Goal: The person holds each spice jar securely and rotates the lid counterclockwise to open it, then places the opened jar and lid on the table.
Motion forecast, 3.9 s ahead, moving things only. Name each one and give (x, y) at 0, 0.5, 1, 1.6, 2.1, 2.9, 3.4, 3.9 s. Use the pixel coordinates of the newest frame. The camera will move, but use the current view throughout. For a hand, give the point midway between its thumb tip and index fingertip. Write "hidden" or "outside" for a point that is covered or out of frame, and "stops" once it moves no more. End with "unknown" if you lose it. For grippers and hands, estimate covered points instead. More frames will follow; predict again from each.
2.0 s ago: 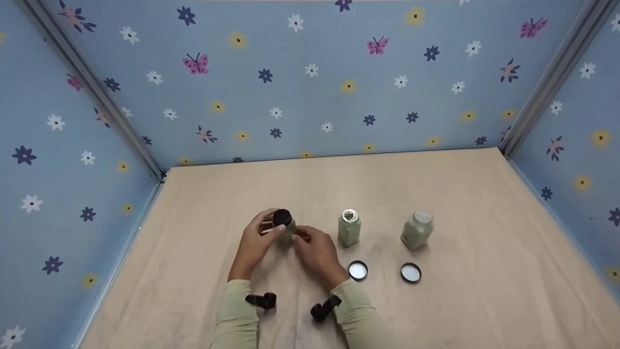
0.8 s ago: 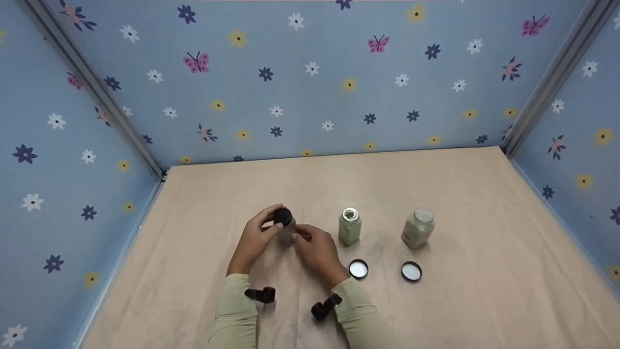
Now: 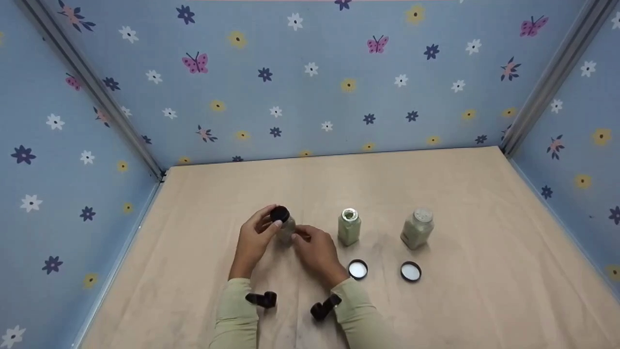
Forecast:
black jar lid with white lining: (280, 214) (268, 216) (261, 225) (261, 238) (260, 247) (268, 253) (270, 259) (273, 260)
left hand: (271, 208) (260, 209) (255, 217) (258, 228) (260, 239) (266, 245) (269, 250) (271, 252)

